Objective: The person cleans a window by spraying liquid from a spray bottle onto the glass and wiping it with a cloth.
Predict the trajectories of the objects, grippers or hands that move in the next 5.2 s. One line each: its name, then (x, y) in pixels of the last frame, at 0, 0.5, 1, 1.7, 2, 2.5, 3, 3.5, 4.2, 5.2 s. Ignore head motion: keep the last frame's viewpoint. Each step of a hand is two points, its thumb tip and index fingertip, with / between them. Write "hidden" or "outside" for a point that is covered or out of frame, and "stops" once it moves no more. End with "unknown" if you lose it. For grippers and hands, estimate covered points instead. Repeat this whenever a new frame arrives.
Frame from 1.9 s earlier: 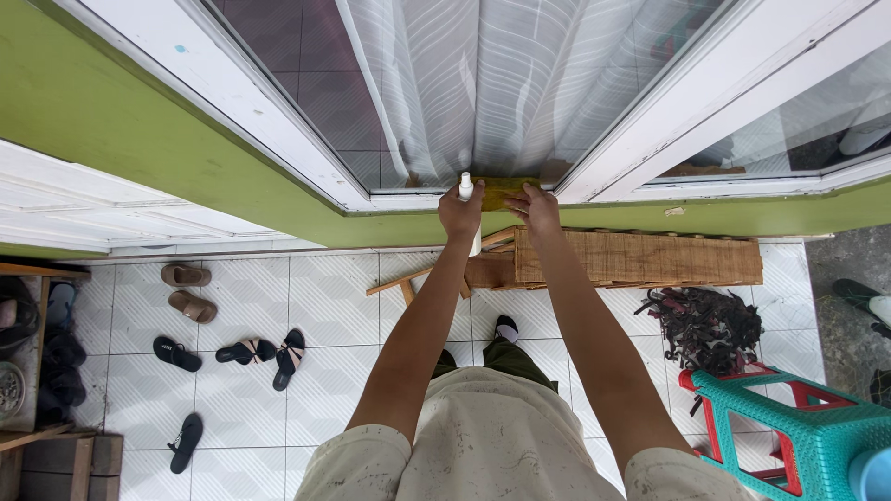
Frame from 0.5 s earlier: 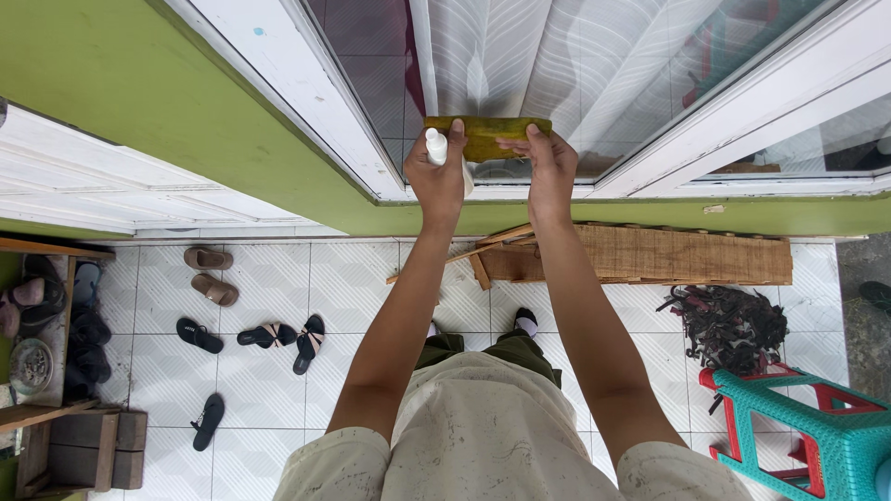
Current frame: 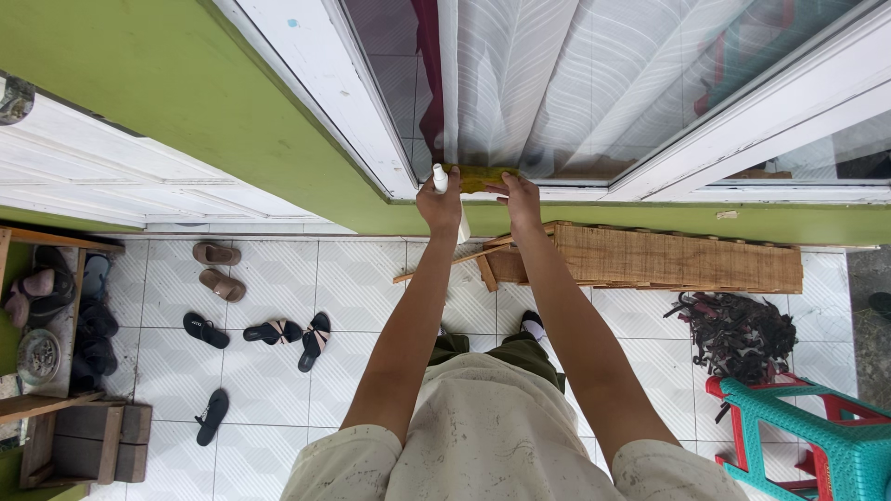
white spray bottle: (450, 202) (430, 147) (438, 202) (532, 204) (485, 200) (446, 201) (540, 205) (451, 193) (508, 187) (502, 231)
yellow cloth: (480, 178) (470, 123) (467, 178) (571, 178) (516, 178) (477, 182) (577, 181) (478, 170) (548, 167) (582, 177)
left hand: (456, 168)/(455, 176) (439, 116)/(442, 133) (443, 168)/(443, 176) (547, 169)/(543, 179) (492, 167)/(490, 175) (447, 167)/(448, 173) (556, 170)/(554, 181) (450, 159)/(452, 165) (522, 154)/(522, 164) (485, 199)/(493, 183)
right hand: (507, 172)/(498, 175) (517, 116)/(497, 127) (494, 173)/(486, 179) (604, 172)/(592, 176) (546, 170)/(536, 175) (505, 168)/(494, 176) (617, 171)/(601, 177) (510, 160)/(500, 165) (589, 154)/(571, 162) (597, 175)/(595, 177)

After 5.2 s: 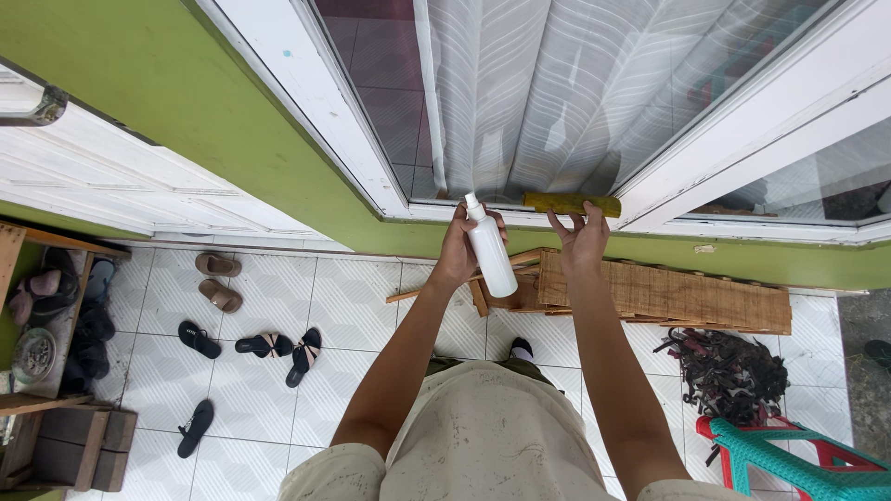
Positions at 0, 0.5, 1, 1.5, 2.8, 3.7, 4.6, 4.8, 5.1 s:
white spray bottle: (490, 252) (470, 250) (482, 196) (499, 274) (467, 207) (540, 205) (500, 185) (548, 189) (517, 182)
yellow cloth: (571, 205) (571, 213) (567, 219) (560, 222) (489, 176) (584, 174) (545, 152) (602, 159) (570, 151)
left hand: (475, 220)/(483, 206) (485, 229)/(458, 176) (494, 199)/(479, 160) (524, 247)/(520, 231) (464, 168)/(464, 175) (558, 167)/(557, 179) (514, 145)/(513, 157) (572, 149)/(569, 166) (538, 140)/(539, 153)
right hand: (585, 203)/(583, 206) (597, 214)/(592, 207) (592, 221)/(586, 212) (588, 220)/(578, 217) (528, 171)/(514, 176) (631, 175)/(615, 177) (592, 152)/(570, 156) (648, 159)/(629, 162) (627, 148)/(607, 152)

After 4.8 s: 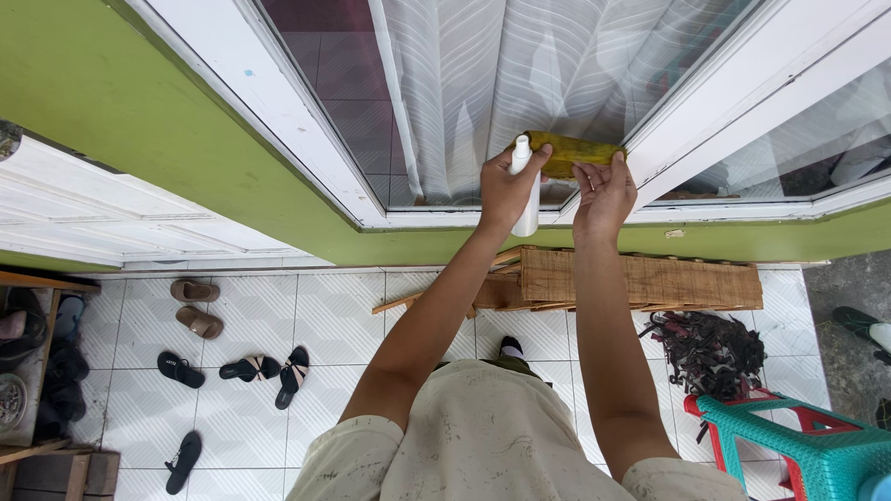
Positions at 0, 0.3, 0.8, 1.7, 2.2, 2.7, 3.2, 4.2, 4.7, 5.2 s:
white spray bottle: (525, 188) (495, 184) (415, 194) (363, 202) (357, 243) (348, 251) (381, 246) (360, 229) (347, 240) (354, 233)
yellow cloth: (574, 156) (542, 150) (411, 145) (407, 138) (407, 147) (392, 117) (406, 144) (408, 173) (392, 177) (387, 182)
left hand: (545, 148)/(543, 165) (511, 141)/(513, 154) (382, 154)/(392, 157) (377, 185)/(358, 173) (360, 211)/(359, 214) (351, 220)/(357, 229) (385, 215)/(386, 213) (389, 217)/(370, 188) (385, 218)/(363, 170) (382, 214)/(354, 174)
right hand: (616, 154)/(599, 158) (595, 144)/(578, 149) (424, 131)/(429, 134) (381, 150)/(362, 123) (373, 157)/(354, 128) (364, 137)/(343, 104) (379, 157)/(352, 133) (397, 179)/(370, 163) (391, 189)/(370, 168) (388, 178)/(395, 194)

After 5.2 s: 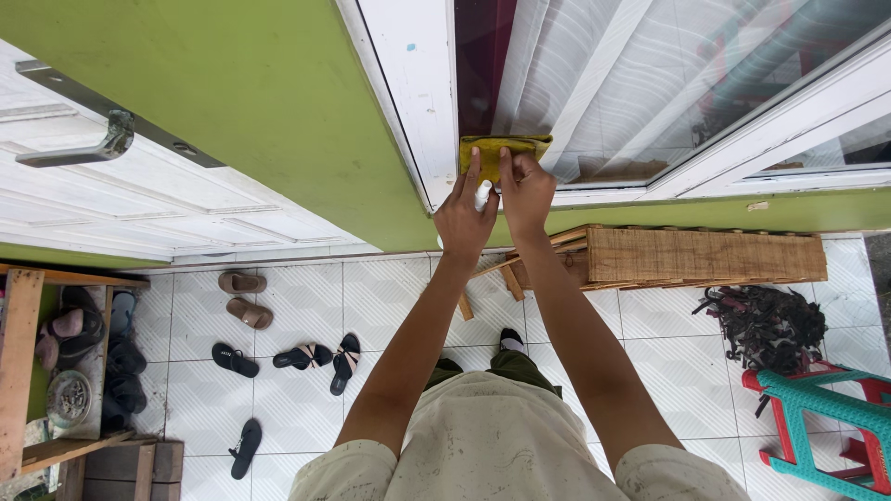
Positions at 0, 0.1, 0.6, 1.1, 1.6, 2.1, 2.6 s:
white spray bottle: (466, 212) (468, 205) (472, 161) (480, 159) (475, 189) (479, 141) (486, 226)
yellow cloth: (501, 156) (502, 155) (513, 141) (522, 128) (508, 169) (529, 102) (498, 180)
left hand: (492, 190)/(472, 148) (490, 185)/(473, 146) (488, 132)/(475, 139) (498, 132)/(488, 154) (490, 166)/(483, 181) (502, 109)/(500, 126) (484, 176)/(483, 189)
right hand: (503, 152)/(507, 169) (504, 150)/(501, 168) (516, 125)/(507, 143) (530, 114)/(514, 133) (512, 159)/(506, 183) (538, 95)/(526, 133) (502, 173)/(505, 191)

